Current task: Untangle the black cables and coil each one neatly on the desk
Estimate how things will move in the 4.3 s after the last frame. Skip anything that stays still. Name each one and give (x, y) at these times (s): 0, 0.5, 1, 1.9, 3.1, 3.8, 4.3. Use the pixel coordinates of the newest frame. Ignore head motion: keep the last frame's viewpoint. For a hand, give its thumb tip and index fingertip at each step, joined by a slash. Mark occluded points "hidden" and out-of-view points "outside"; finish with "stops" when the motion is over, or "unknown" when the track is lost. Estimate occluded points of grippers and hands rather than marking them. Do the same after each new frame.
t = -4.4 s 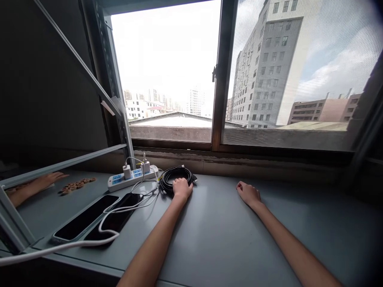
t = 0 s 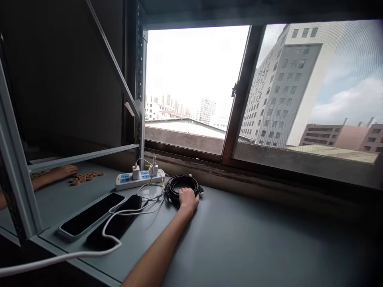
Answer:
black HDMI cable: (183, 187) (184, 185) (185, 163) (264, 171) (254, 162) (243, 171) (228, 178)
left hand: (198, 194)/(190, 193) (197, 185)/(196, 184) (191, 148)/(193, 151) (261, 142)/(266, 144) (233, 128)/(228, 144) (216, 124)/(221, 147) (214, 123)/(221, 148)

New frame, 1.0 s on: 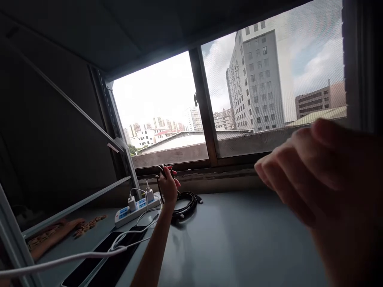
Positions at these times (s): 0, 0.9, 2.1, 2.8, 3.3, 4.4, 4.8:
black HDMI cable: (166, 182) (215, 169) (201, 166) (198, 175) (189, 186) (200, 179) (200, 165)
left hand: (166, 167)/(172, 168) (211, 143)/(218, 143) (179, 142)/(180, 156) (166, 143)/(173, 161) (163, 143)/(174, 162) (165, 149)/(169, 166) (172, 151)/(177, 166)

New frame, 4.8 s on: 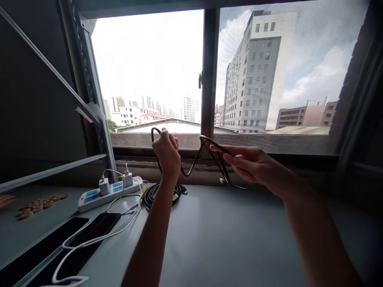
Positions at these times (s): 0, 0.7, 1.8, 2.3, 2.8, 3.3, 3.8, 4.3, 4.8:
black HDMI cable: (200, 155) (201, 179) (206, 164) (209, 167) (223, 181) (236, 179) (231, 159) (237, 160) (233, 167)
left hand: (167, 132)/(172, 151) (166, 125)/(170, 151) (159, 129)/(161, 147) (178, 129)/(180, 149) (219, 144)/(218, 176) (225, 146)/(216, 139) (210, 140)/(209, 154) (215, 141)/(212, 160) (214, 141)/(205, 160)
right hand: (226, 157)/(212, 149) (210, 174)/(203, 171) (242, 146)/(246, 149) (219, 153)/(217, 147) (211, 174)/(210, 149) (237, 152)/(230, 144) (245, 134)/(252, 121) (241, 140)/(264, 157) (233, 149)/(247, 165)

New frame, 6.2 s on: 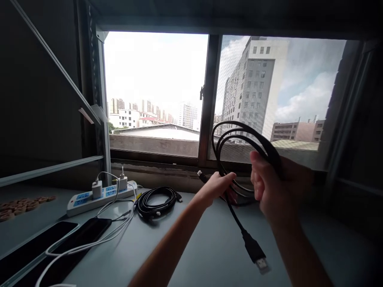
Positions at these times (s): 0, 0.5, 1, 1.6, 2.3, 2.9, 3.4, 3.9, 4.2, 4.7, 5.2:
black HDMI cable: (241, 166) (234, 168) (232, 163) (228, 151) (225, 160) (222, 172) (222, 178) (212, 181) (216, 183) (219, 178) (205, 188)
left hand: (237, 174)/(237, 188) (229, 179)/(229, 200) (220, 177)/(225, 190) (205, 147)/(206, 155) (202, 149)/(206, 153) (211, 145)/(206, 160) (208, 148)/(211, 156) (220, 154)/(211, 164) (219, 149)/(212, 157) (214, 147)/(211, 146) (209, 161)/(203, 158)
right hand: (251, 153)/(259, 185) (241, 153)/(250, 183) (239, 154)/(245, 179) (236, 147)/(241, 162) (237, 149)/(249, 130) (233, 150)/(232, 144) (226, 151)/(226, 150) (217, 158)/(223, 162) (217, 160)/(216, 163) (224, 156)/(223, 140) (209, 166)/(208, 163)

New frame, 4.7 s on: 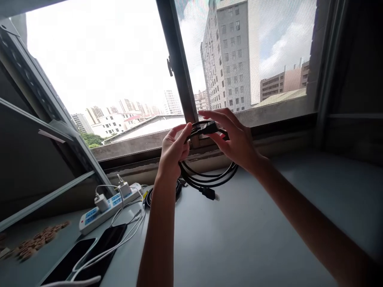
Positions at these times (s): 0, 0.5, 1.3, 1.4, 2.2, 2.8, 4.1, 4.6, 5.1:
black HDMI cable: (208, 156) (200, 169) (209, 187) (211, 188) (215, 190) stops
left hand: (193, 125)/(191, 126) (196, 141)/(190, 141) (202, 176)/(198, 174) (204, 178)/(199, 176) (204, 182)/(205, 179) (199, 176)/(201, 180) (198, 178)/(201, 179) (202, 179)/(202, 180) (202, 181)/(201, 180)
right hand: (205, 132)/(198, 115) (198, 147)/(197, 144) (215, 179)/(210, 173) (214, 179)/(210, 174) (216, 175)/(216, 173) (229, 158)/(233, 166) (228, 159)/(228, 163) (229, 159)/(231, 165) (229, 159)/(232, 166)

